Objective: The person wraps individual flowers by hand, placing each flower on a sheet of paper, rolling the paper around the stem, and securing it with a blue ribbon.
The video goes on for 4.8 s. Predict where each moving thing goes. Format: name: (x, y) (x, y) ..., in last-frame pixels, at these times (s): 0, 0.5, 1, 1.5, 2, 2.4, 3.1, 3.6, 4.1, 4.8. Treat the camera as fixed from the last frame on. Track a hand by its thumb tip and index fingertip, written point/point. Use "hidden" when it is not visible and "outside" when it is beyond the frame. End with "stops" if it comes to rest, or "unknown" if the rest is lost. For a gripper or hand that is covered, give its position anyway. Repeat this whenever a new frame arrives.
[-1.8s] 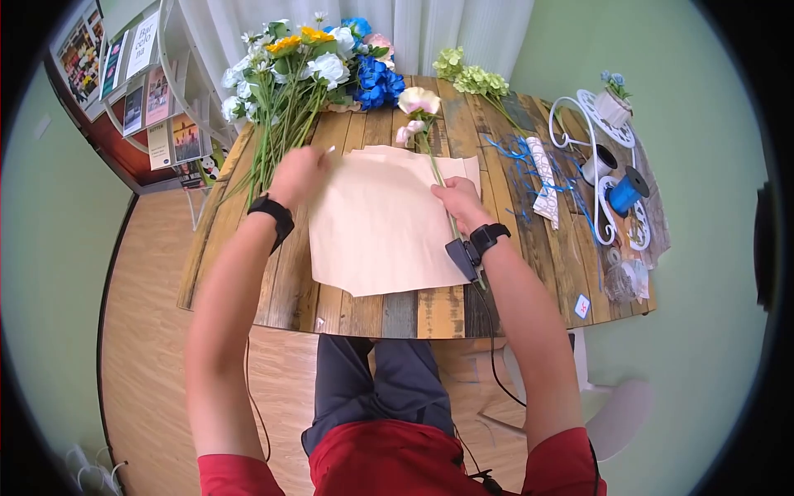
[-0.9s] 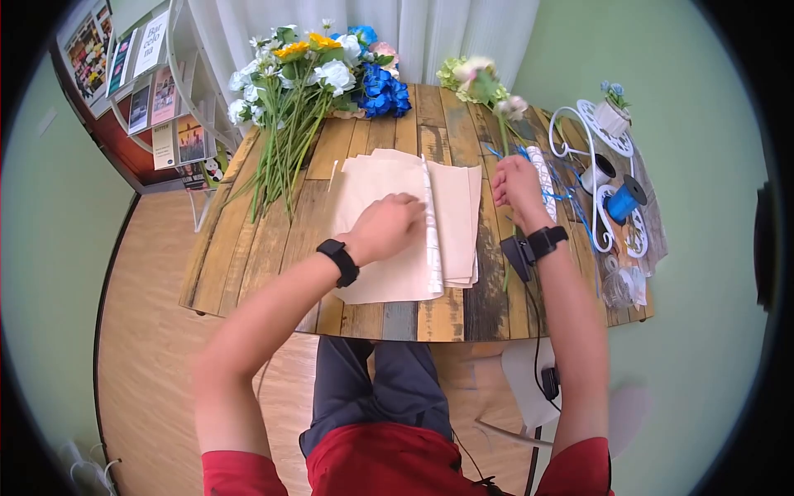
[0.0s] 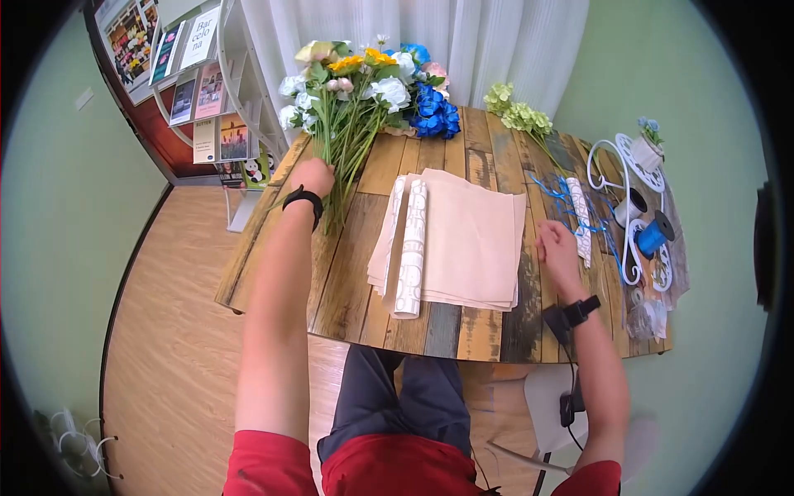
pale pink rose stem: (325, 109) (321, 105) (352, 91) (350, 95) (356, 77) stops
green hydrangea stem: (542, 144) (542, 144) (542, 144) (549, 148) (565, 141) (566, 149) (565, 156) (572, 165) (567, 159) (563, 160)
patterned wrapping paper sheet: (579, 219) (579, 219) (583, 213) (580, 208) (582, 190) (581, 193) (579, 209) (589, 213) (581, 210) (572, 217)
blue ribbon piece: (583, 227) (583, 227) (583, 227) (588, 220) (583, 204) (594, 209) (580, 194) (569, 157) (584, 206) (584, 206)
left hand: (330, 167)/(321, 174) (333, 171)/(318, 172) (340, 159)/(342, 177) (348, 165)/(330, 170) (449, 140)/(436, 128) (581, 209)/(581, 202) (585, 160)/(575, 165) (581, 129)/(578, 128) (580, 198)/(566, 203) (562, 201)/(554, 196)
right hand: (542, 226)/(536, 225) (531, 246)/(531, 242) (579, 238)/(582, 237) (576, 231)/(582, 234) (568, 215)/(569, 218) (569, 220)/(565, 217) (565, 223)/(564, 220) (577, 222)/(571, 219) (581, 219)/(568, 209) (571, 221)/(560, 212)

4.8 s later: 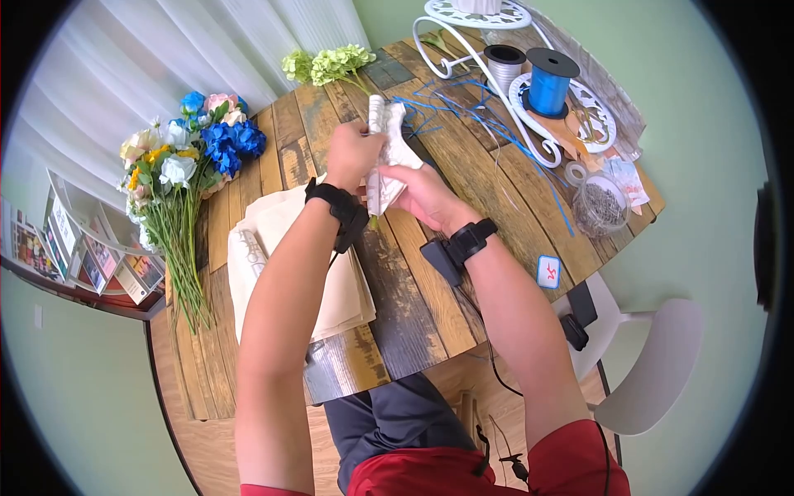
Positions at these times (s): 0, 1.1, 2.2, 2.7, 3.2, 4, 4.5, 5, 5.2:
green hydrangea stem: (363, 86) (363, 82) (366, 248) (358, 104) (167, 153) (123, 224) (151, 241) (113, 300) (113, 300)
patterned wrapping paper sheet: (387, 154) (400, 158) (363, 153) (274, 270) (292, 257) (292, 257) (261, 275) (262, 267) (247, 253)
left hand: (382, 136)/(375, 135) (386, 126)/(393, 125) (347, 84)/(333, 84) (240, 251)/(239, 257) (278, 276)/(276, 243) (170, 307)/(177, 305) (194, 306)/(188, 311) (253, 335)/(209, 288) (246, 304)/(220, 272)
right hand: (380, 166)/(368, 160) (394, 152)/(391, 157) (395, 144)/(368, 157) (402, 152)/(389, 158) (223, 157)/(221, 168) (138, 214)/(150, 198) (261, 358)/(236, 270) (273, 287)/(258, 258) (275, 266)/(260, 241)

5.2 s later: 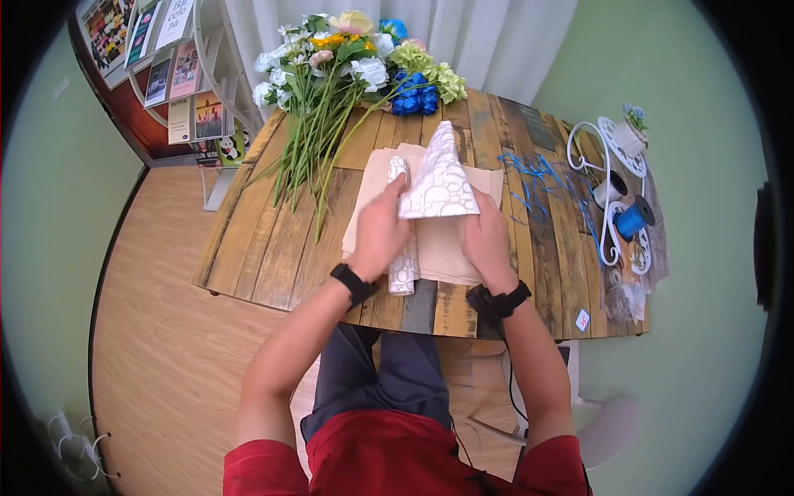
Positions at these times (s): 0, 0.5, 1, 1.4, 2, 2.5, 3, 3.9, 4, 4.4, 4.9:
patterned wrapping paper sheet: (401, 236) (401, 236) (401, 236) (401, 236) (404, 220) (352, 167) (437, 194) (430, 216) (429, 216) (437, 217) (438, 216)
patterned wrapping paper sheet: (440, 182) (480, 182) (466, 207) (452, 231) (505, 204) (505, 204) (505, 204) (505, 204) (505, 204) hidden hidden
left hand: (411, 217)/(400, 177) (437, 234)/(459, 180) (400, 160)/(401, 171) (405, 215)/(400, 230) (408, 263)/(402, 244) (331, 201)/(344, 205) (407, 222)/(401, 237) (405, 239)/(408, 248) (402, 243)/(396, 257) (385, 225)/(360, 198) (406, 204)/(392, 205)
right hand: (473, 209)/(469, 184) (527, 171)/(523, 171) (530, 185)/(531, 172) (504, 161)/(506, 147) (435, 238)/(434, 212) (426, 237)/(438, 205) (415, 210)/(440, 174) (463, 223)/(482, 183) (467, 223)/(482, 186) (494, 221)/(506, 188) (485, 210)/(493, 205)

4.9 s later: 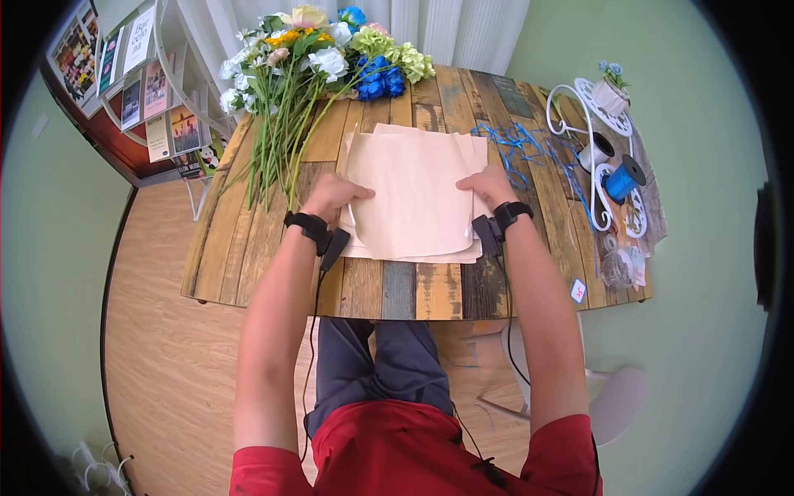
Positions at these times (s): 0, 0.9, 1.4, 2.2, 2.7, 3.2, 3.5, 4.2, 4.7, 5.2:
stack of wrapping paper sheets: (412, 198) (404, 193) (393, 237) (393, 241) (394, 241) (384, 241) (398, 243) (392, 244) (375, 243) (346, 247)
left hand: (374, 190)/(362, 192) (337, 207)/(348, 190) (362, 224)/(383, 198) (377, 252)/(389, 207) (384, 261)/(400, 212) (375, 254)/(392, 222) (400, 255)/(408, 217) (394, 251)/(394, 208) (375, 255)/(386, 214) (353, 242)/(361, 214)
right hand: (461, 186)/(470, 180) (513, 187)/(504, 176) (420, 227)/(412, 199) (456, 183)/(462, 189) (426, 194)/(433, 196) (399, 189)/(396, 192) (455, 201)/(447, 206) (403, 189)/(412, 176) (381, 181)/(386, 129) (363, 174)/(350, 178)

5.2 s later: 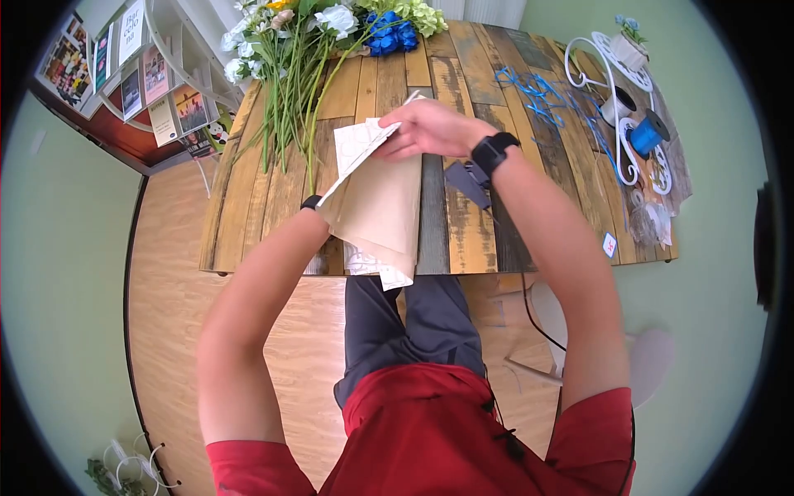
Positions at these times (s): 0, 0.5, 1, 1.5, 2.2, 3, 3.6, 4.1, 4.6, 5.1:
stack of wrapping paper sheets: (376, 196) (396, 175) (411, 170) (447, 162) (440, 87) (443, 97) (432, 87) (443, 97) (448, 150) (452, 146)
left hand: (379, 194)/(384, 167) (430, 253)/(404, 191) (392, 218)/(396, 197) (382, 218)/(405, 198) (379, 98)/(368, 80) (406, 105)/(403, 77) (388, 106)/(377, 86) (403, 123)/(389, 103) (385, 130)/(364, 86) (418, 201)/(413, 158)
right hand: (387, 122)/(372, 128) (444, 123)/(440, 121) (477, 231)/(468, 174) (517, 196)/(509, 193) (543, 55)/(543, 27) (446, 135)/(524, 73) (520, 115)/(526, 77) (504, 112)/(546, 80) (506, 132)/(512, 91) (491, 164)/(494, 133)

